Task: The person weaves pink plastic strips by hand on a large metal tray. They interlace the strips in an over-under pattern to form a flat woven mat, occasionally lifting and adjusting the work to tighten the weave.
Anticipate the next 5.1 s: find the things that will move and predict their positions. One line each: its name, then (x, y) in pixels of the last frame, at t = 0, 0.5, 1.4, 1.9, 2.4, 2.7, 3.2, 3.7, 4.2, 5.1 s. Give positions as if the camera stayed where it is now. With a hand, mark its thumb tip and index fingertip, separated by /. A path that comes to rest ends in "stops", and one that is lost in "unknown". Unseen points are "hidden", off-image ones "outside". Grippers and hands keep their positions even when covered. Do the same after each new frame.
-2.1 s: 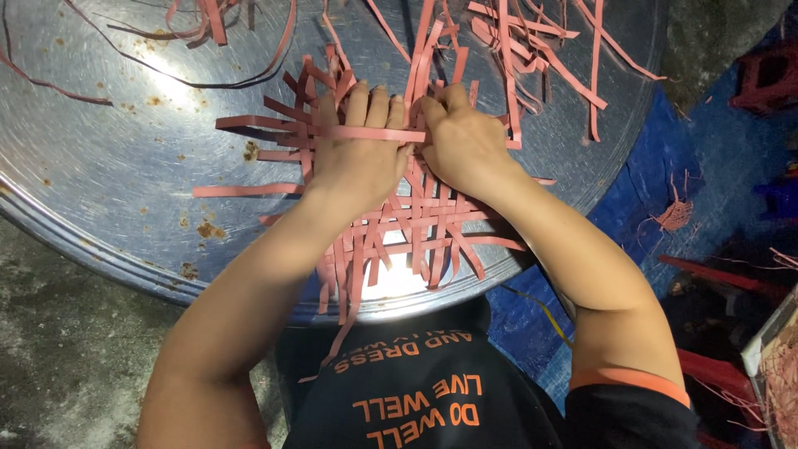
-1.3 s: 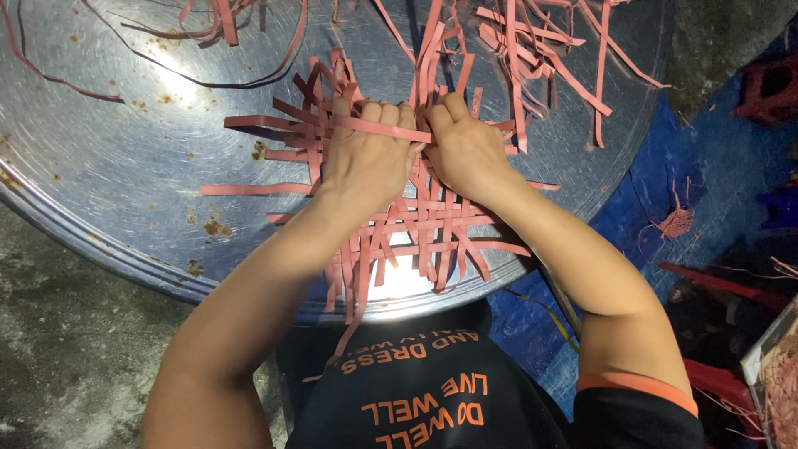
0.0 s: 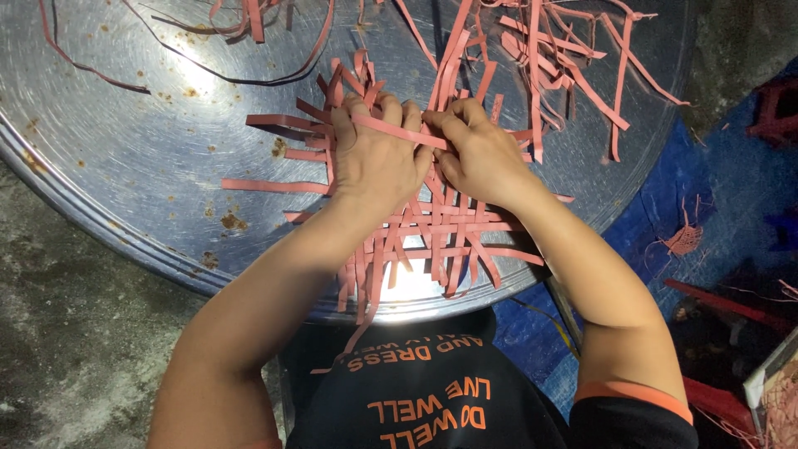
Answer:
pink plastic strip: (403, 132) (400, 135) (408, 120) (436, 100) (405, 113) (401, 107) (413, 120) (407, 161) (403, 174) (410, 166)
left hand: (429, 142)/(405, 102) (424, 143)/(405, 102) (430, 143)/(406, 105) (433, 143)/(407, 105) (436, 146)/(420, 109) (433, 147)/(416, 112) (441, 145)/(428, 95) (425, 155)/(423, 111) (432, 155)/(422, 113) (436, 148)/(417, 118)
right hand: (440, 155)/(429, 117) (440, 156)/(427, 111) (443, 145)/(442, 121) (460, 133)/(448, 129) (460, 140)/(446, 115) (456, 137)/(443, 113) (470, 140)/(456, 118) (452, 151)/(454, 136) (457, 166)/(448, 142) (452, 171)/(445, 140)

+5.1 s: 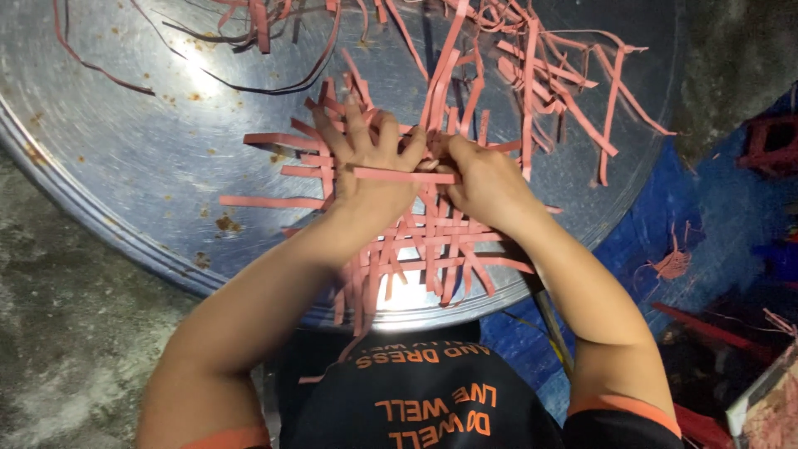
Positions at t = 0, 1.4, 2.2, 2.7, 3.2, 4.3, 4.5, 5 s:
pink plastic strip: (407, 177) (415, 165) (420, 148) (424, 137) (439, 115) (515, 151) (446, 178) (428, 188)
left hand: (433, 161)/(416, 131) (407, 161)/(418, 122) (428, 158)/(415, 117) (436, 150)/(425, 111) (438, 152)/(417, 120) (442, 170)/(422, 123) (440, 183)/(419, 126) (409, 220)/(422, 141)
right hand: (447, 185)/(442, 154) (465, 179)/(442, 140) (460, 171)/(445, 145) (458, 160)/(448, 140) (464, 144)/(458, 130) (511, 174)/(518, 172) (465, 194)/(457, 159) (460, 221)/(448, 167)

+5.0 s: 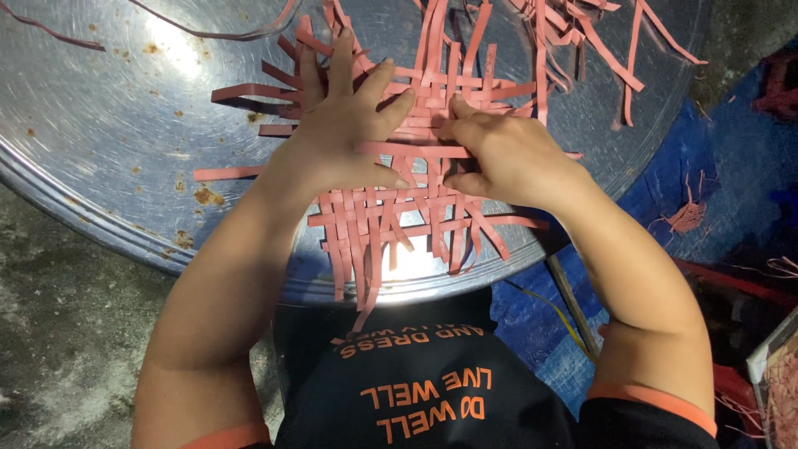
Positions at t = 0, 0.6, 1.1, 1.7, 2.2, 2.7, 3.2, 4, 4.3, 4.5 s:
pink plastic strip: (418, 150) (406, 160) (402, 159) (393, 168) (388, 167) (385, 170) (375, 181) (377, 184) (417, 157) (424, 172)
left hand: (399, 186)/(407, 97) (380, 159)/(404, 94) (393, 199)/(407, 94) (396, 185)/(406, 92) (386, 219)/(408, 87) (384, 215)/(403, 100) (319, 213)/(315, 189) (307, 195)/(313, 193) (348, 184)/(337, 172) (399, 200)/(379, 167)
right hand: (454, 183)/(438, 125) (458, 167)/(431, 125) (437, 192)/(431, 125) (425, 184)/(439, 132) (414, 204)/(436, 136) (411, 203)/(431, 135) (405, 202)/(412, 123) (405, 202)/(414, 130) (453, 202)/(431, 131) (459, 203)/(434, 128)

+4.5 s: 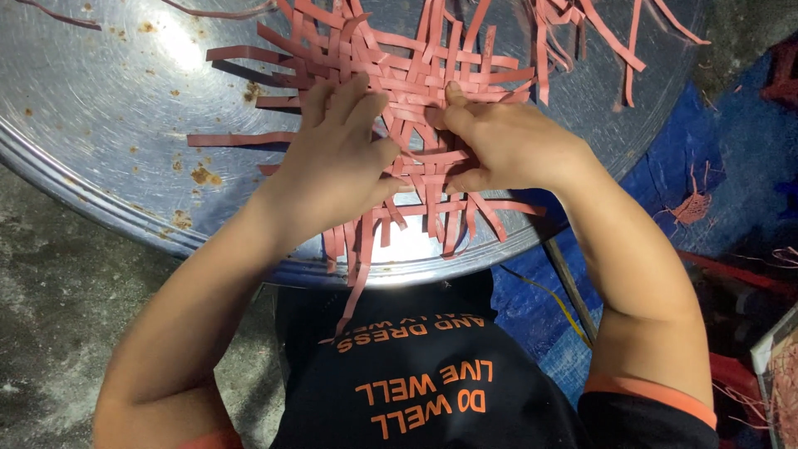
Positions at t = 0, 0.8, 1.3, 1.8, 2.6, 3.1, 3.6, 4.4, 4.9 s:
pink plastic strip: (421, 160) (467, 162) (415, 205) (417, 194) (394, 204) (362, 190) (361, 200) (370, 201) (467, 210)
left hand: (397, 187)/(376, 154) (401, 176)/(400, 152) (401, 223)/(419, 147) (405, 215)/(417, 145) (389, 162)/(384, 159) (315, 227)/(321, 189) (317, 229)/(308, 202) (323, 217)/(324, 178) (402, 204)/(394, 191)
right hand: (457, 190)/(431, 114) (490, 189)/(508, 171) (454, 208)/(443, 173) (451, 203)/(451, 174) (421, 204)/(421, 176) (395, 213)/(386, 165) (392, 211)/(382, 166) (400, 206)/(387, 171) (510, 198)/(495, 197)

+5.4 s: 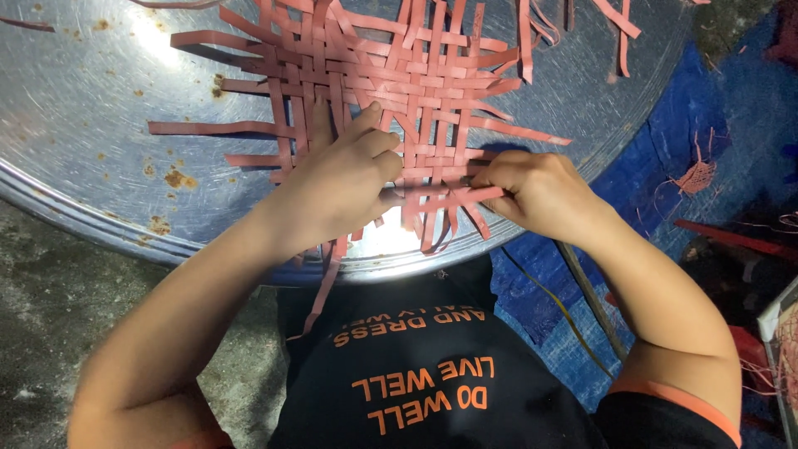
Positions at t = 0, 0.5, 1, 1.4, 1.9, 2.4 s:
pink plastic strip: (453, 200) (451, 188) (446, 174) (452, 165) (448, 168) (417, 202)
left hand: (393, 197)/(385, 174) (384, 194)/(383, 181) (391, 193)/(386, 185) (378, 187)/(383, 183) (369, 182)/(377, 185) (357, 189)/(381, 185)
right hand: (489, 193)/(476, 180) (498, 198)/(492, 185) (468, 192)/(472, 189) (478, 187)/(483, 181) (470, 179)/(483, 165) (456, 182)/(431, 164)

